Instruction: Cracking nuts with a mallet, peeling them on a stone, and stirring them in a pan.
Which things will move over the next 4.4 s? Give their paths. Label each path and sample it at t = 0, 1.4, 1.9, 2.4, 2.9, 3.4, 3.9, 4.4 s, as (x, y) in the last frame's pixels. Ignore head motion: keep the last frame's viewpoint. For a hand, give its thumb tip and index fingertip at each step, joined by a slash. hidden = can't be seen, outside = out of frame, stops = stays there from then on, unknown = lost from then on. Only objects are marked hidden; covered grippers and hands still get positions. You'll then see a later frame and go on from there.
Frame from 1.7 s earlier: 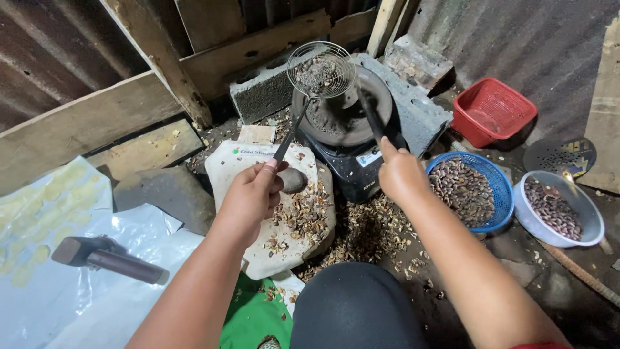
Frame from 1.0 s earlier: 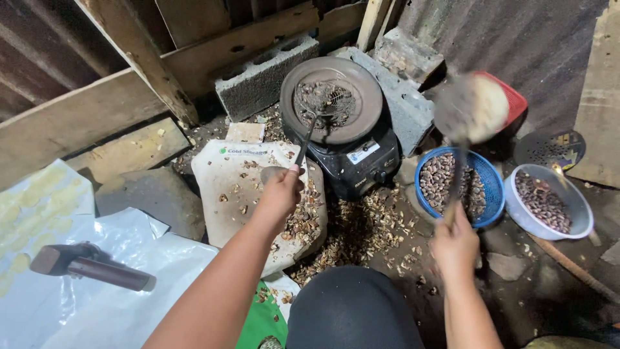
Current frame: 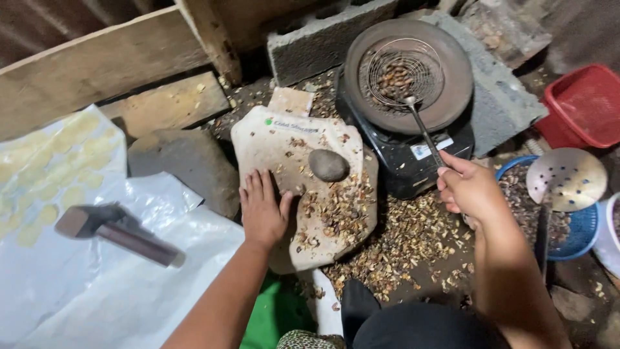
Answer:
round grey pounding stone: (328, 165) (328, 165) (328, 165) (319, 160) (346, 162) (337, 173) (330, 176) (319, 174)
handful of roasted brown nuts: (392, 80) (377, 54) (392, 68) (261, 187) (261, 183) (262, 180) (262, 177) hidden
left hand: (294, 194)/(268, 170) (308, 188)/(302, 165) (308, 137)/(318, 123) (267, 185)/(279, 181) (307, 191)/(311, 186) (310, 189)/(308, 184) (299, 187)/(294, 180) (298, 192)/(293, 178)
right hand: (444, 170)/(444, 151) (381, 73)/(391, 75) (409, 65)/(398, 72) (316, 176)/(306, 153) (339, 168)/(345, 146) (333, 182)/(335, 161) (322, 181)/(329, 164) (316, 185)/(316, 166)

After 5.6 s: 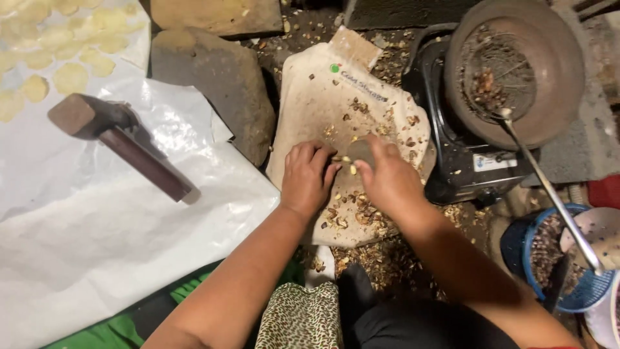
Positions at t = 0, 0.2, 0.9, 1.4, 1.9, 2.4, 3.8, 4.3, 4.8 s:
round grey pounding stone: (361, 153) (358, 162) (345, 153) (350, 160) (344, 148) (349, 149) (340, 153) (357, 166) (347, 145)
left hand: (337, 166)/(333, 155) (337, 163)/(332, 156) (335, 163)/(331, 148) (324, 162)/(331, 153) (317, 163)/(319, 150) (331, 163)/(326, 153) (316, 163)/(318, 152) (330, 160)/(325, 157) (315, 163)/(318, 152)
right hand: (359, 164)/(366, 141) (357, 175)/(357, 150) (352, 162)/(353, 136) (350, 164)/(354, 141) (341, 156)/(346, 131) (351, 166)/(351, 139) (339, 167)/(343, 142) (358, 176)/(361, 151) (347, 152)/(352, 127)

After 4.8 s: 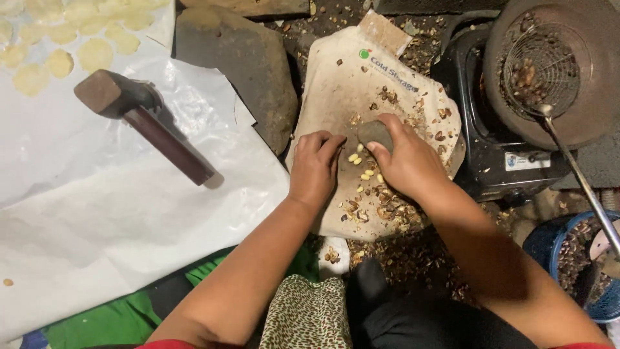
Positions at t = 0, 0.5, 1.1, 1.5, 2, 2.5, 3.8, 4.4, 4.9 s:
round grey pounding stone: (375, 137) (366, 142) (356, 139) (342, 141) (353, 143) (350, 130) (406, 127) stops
left hand: (338, 154)/(342, 143) (343, 155)/(337, 137) (335, 147)/(334, 140) (328, 154)/(329, 138) (333, 146)/(332, 123) (329, 156)/(319, 126) (324, 161)/(331, 138) (344, 148)/(350, 143) (343, 154)/(340, 150)
right hand: (374, 145)/(380, 119) (365, 152)/(368, 125) (358, 155)/(358, 130) (351, 159)/(349, 130) (357, 154)/(359, 127) (353, 142)/(353, 113) (395, 266)/(395, 262) (401, 271)/(403, 269) (393, 267)/(393, 261)

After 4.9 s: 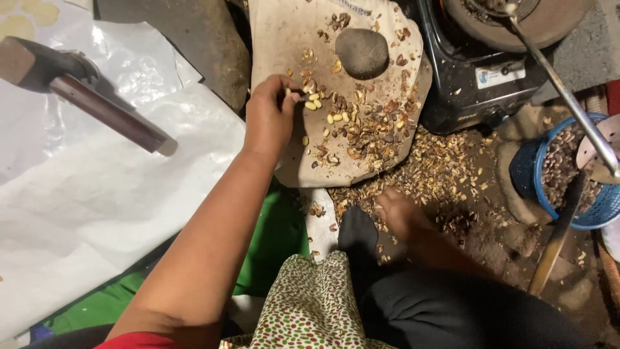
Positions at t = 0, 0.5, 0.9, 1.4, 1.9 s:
left hand: (299, 95)/(295, 91) (278, 85)/(279, 96) (298, 87)/(303, 76) (304, 141)/(300, 129) (292, 120)/(297, 116)
right hand: (379, 212)/(379, 205) (404, 168)/(401, 168) (324, 77)/(316, 73) (350, 125)/(351, 120) (343, 128)/(337, 121)

